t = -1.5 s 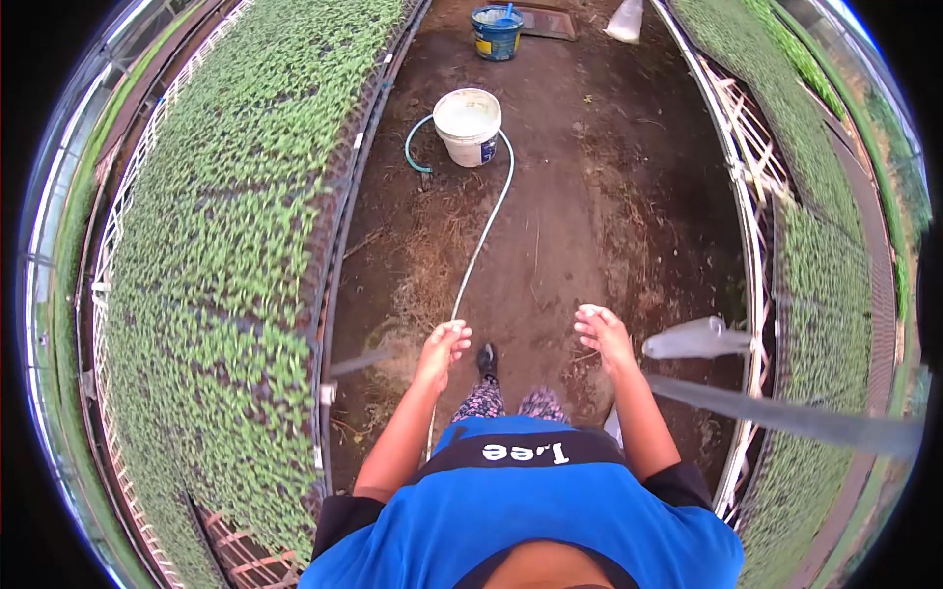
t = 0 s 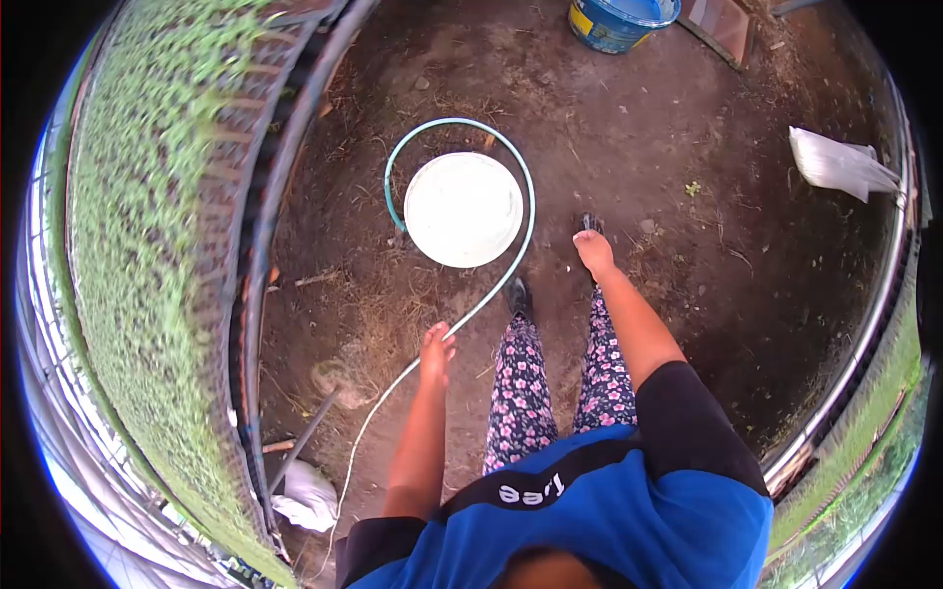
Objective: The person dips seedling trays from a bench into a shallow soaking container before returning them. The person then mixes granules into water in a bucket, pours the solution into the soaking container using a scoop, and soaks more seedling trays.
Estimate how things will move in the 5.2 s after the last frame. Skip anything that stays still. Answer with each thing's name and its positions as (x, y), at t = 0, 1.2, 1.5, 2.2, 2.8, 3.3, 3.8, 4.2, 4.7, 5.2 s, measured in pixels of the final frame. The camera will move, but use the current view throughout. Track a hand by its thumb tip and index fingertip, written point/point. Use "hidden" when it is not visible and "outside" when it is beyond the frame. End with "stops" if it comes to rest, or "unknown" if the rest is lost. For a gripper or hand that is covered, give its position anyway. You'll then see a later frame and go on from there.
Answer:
light green garden hose: (519, 258) (519, 258) (519, 258) (519, 258) (487, 87) (575, 87) (552, 94) (512, 117) (503, 118) (505, 120)
left hand: (441, 327)/(444, 324) (465, 269)/(469, 259) (469, 267)/(467, 258) (473, 262)/(468, 253) (472, 260)/(471, 255) (469, 259)/(471, 258) (467, 262)/(452, 264) (465, 259)/(454, 258) (462, 263)/(447, 269) (476, 259)/(474, 255)
right hand: (575, 237)/(577, 239) (492, 140)/(494, 132) (487, 130)/(491, 128) (485, 129)/(488, 126) (477, 123)/(475, 120) (545, 137)/(537, 127) (528, 146)/(522, 137) (493, 153)/(488, 149) (488, 148)/(484, 146) (489, 146)/(486, 143)

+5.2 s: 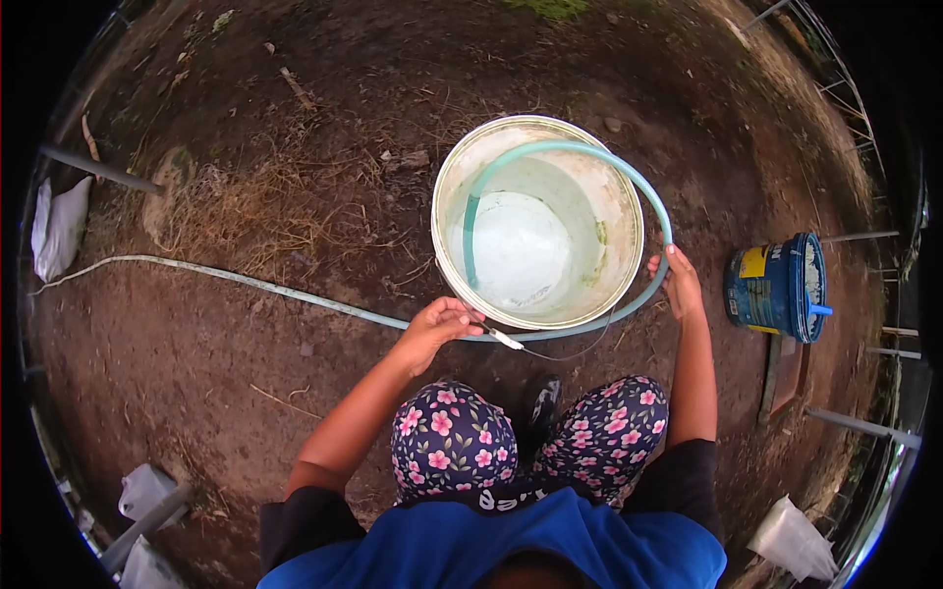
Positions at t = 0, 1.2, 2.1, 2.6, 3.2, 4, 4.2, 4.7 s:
white plastic bucket: (538, 224) (533, 224) (533, 221) (538, 221) (537, 229) (514, 198) stops
light green garden hose: (666, 253) (655, 238) (652, 229) (657, 229) (648, 179) (399, 304) stops
left hand: (467, 318)/(468, 309) (457, 348)/(469, 334) (478, 327)/(481, 315) (457, 211)/(450, 198) (463, 147)/(444, 136) (283, 423)/(271, 381) (237, 514)/(237, 471) unknown
right hand: (673, 247)/(660, 241) (663, 238)/(652, 232) (661, 236)/(651, 232) (662, 236)/(655, 230) (658, 181)/(642, 191) (721, 383)/(718, 381) (759, 437)/(747, 428) unknown

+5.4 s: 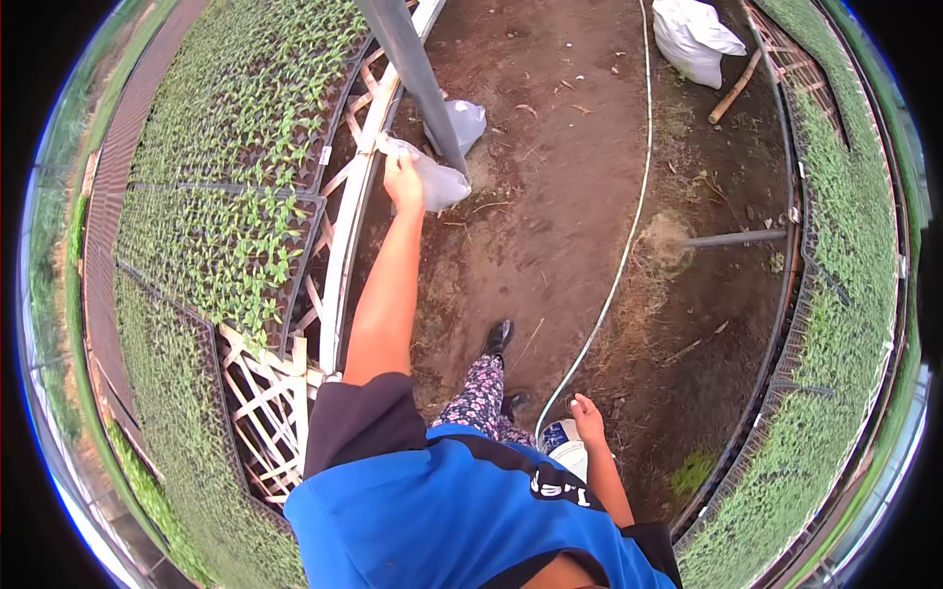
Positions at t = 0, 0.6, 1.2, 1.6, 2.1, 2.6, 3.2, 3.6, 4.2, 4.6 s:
translucent plastic bag of granules: (436, 180) (464, 195) (602, 260) (647, 421) (586, 495) (564, 484) (590, 516) (611, 496) (624, 483) (618, 492)
left hand: (406, 152)/(411, 152) (450, 125)/(456, 118) (620, 295)/(627, 277) (640, 427)/(639, 405) (568, 474)/(571, 462) (550, 456)/(553, 442) (626, 536)/(621, 533) (648, 515)/(645, 512) (664, 507)/(660, 504) (662, 517)/(657, 516)
right hand: (573, 404)/(577, 397) (585, 346)/(585, 328) (634, 303)/(630, 297) (684, 501)/(678, 488) (621, 583)/(626, 572) (592, 585)/(596, 575) outside (604, 488)/(601, 483) (610, 441)/(610, 437) (609, 449)/(609, 448)

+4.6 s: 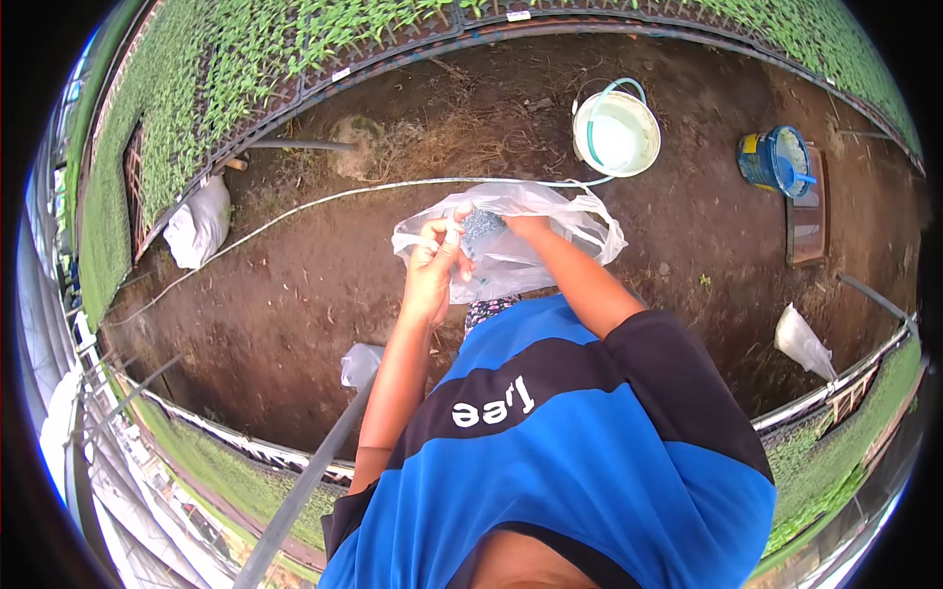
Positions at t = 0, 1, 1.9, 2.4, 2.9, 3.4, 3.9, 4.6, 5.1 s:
translucent plastic bag of granules: (501, 240) (538, 231) (537, 231) (595, 246) (625, 247) (607, 230) (569, 237) (568, 230) (552, 230)
small measuring cup: hidden hidden (499, 233) (550, 221) (616, 235) (708, 142) (727, 104) (636, 206) (602, 186)
left hand: (454, 232)/(461, 233) (542, 223)/(558, 231) (503, 217)/(524, 227) (582, 222)/(593, 234) (623, 225)/(625, 238) (585, 225)/(587, 238) (538, 241)/(547, 253) (542, 232)/(552, 235) (505, 265)/(515, 264)
right hand: (500, 211)/(508, 200) (502, 207)/(516, 189) (495, 220)/(473, 198) (565, 228)/(558, 213) (638, 242)/(625, 229) (716, 152)/(719, 134) (728, 114)/(726, 90) (655, 213)/(647, 190) (611, 200)/(607, 189)

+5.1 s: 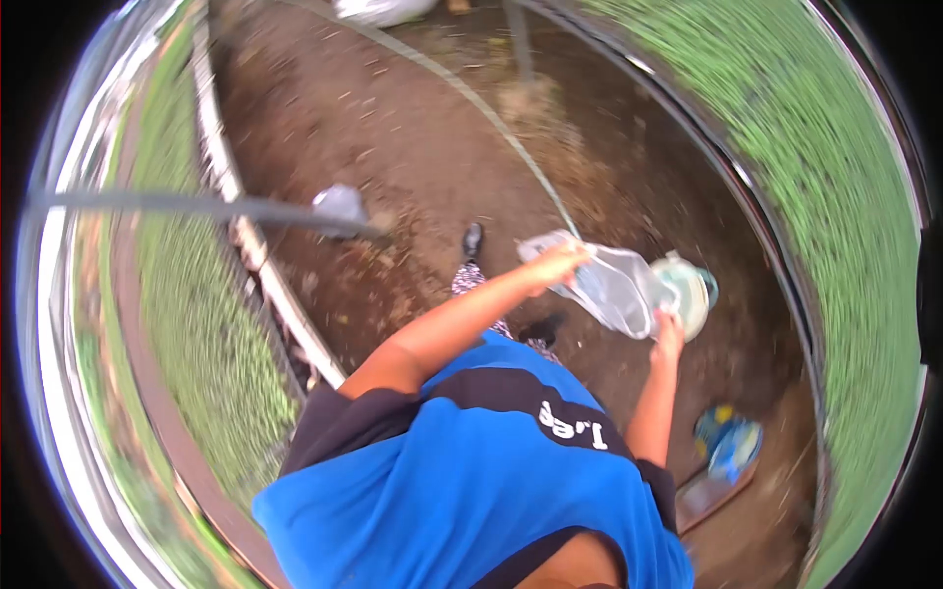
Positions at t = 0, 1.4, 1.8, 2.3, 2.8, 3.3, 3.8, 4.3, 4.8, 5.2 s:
translucent plastic bag of granules: (604, 284) (292, 245) (310, 247) (291, 261) (291, 261) (291, 261) (291, 261) (291, 261) (291, 261) hidden
left hand: (590, 254)/(588, 263) (252, 258)/(247, 256) (256, 256)/(247, 252) (324, 240)/(323, 220) (477, 263)/(486, 246) (600, 306)/(606, 296) (694, 389)/(693, 378) (706, 449)/(704, 437) (768, 471)/(768, 465) (742, 460)/(742, 453)
right hand: (658, 312)/(662, 305) (257, 243)/(256, 241) (288, 233)/(289, 231) (541, 225)/(550, 230) (777, 237)/(755, 213) (625, 503)/(619, 505) (633, 526)/(626, 522) (734, 512)/(733, 507) (743, 504)/(739, 503) (737, 477)/(737, 475)

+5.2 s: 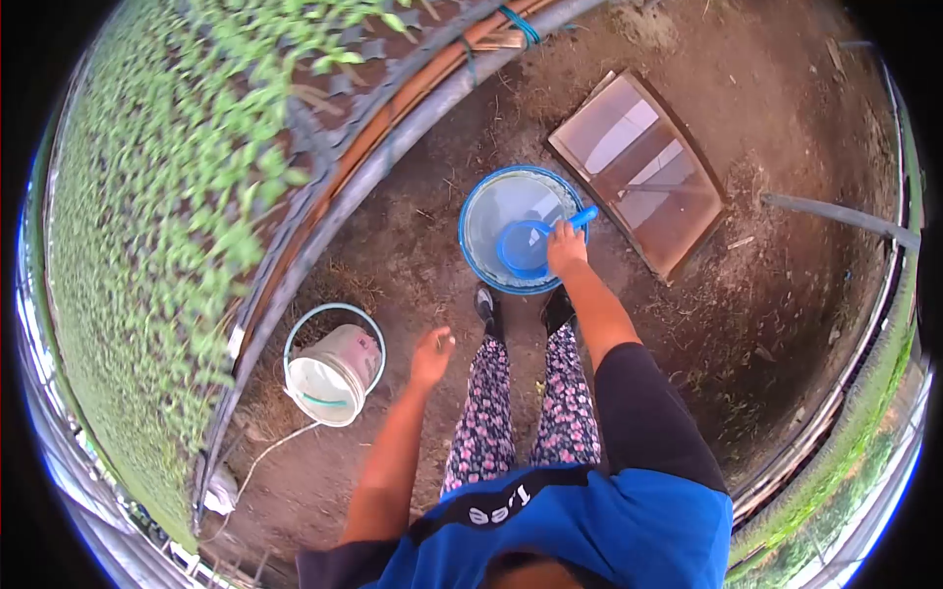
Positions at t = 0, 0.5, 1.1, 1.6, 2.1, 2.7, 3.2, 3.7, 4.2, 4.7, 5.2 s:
blue plastic water scoop: (530, 246) (519, 239) (514, 235) (529, 265) (526, 243) (522, 219) (500, 212) (510, 218) (625, 198) (665, 219) (702, 245)
left hand: (453, 342)/(446, 333) (468, 357)/(462, 349) (453, 363)/(448, 356) (452, 346)/(447, 341) (457, 325)/(452, 319) (459, 345)/(453, 339) (458, 355)/(451, 348) (485, 356)/(477, 348) (531, 342)/(522, 333) (554, 333)/(543, 327) (548, 338)/(538, 332)
right hand: (553, 247)/(556, 234) (532, 258)/(535, 248) (518, 230)/(521, 228) (526, 255)/(529, 253) (518, 235)/(519, 237) (520, 228)/(528, 235) (531, 226)/(530, 235) (554, 237)/(545, 241) (661, 223)/(649, 226) (671, 232)/(671, 243) (683, 252)/(690, 259)

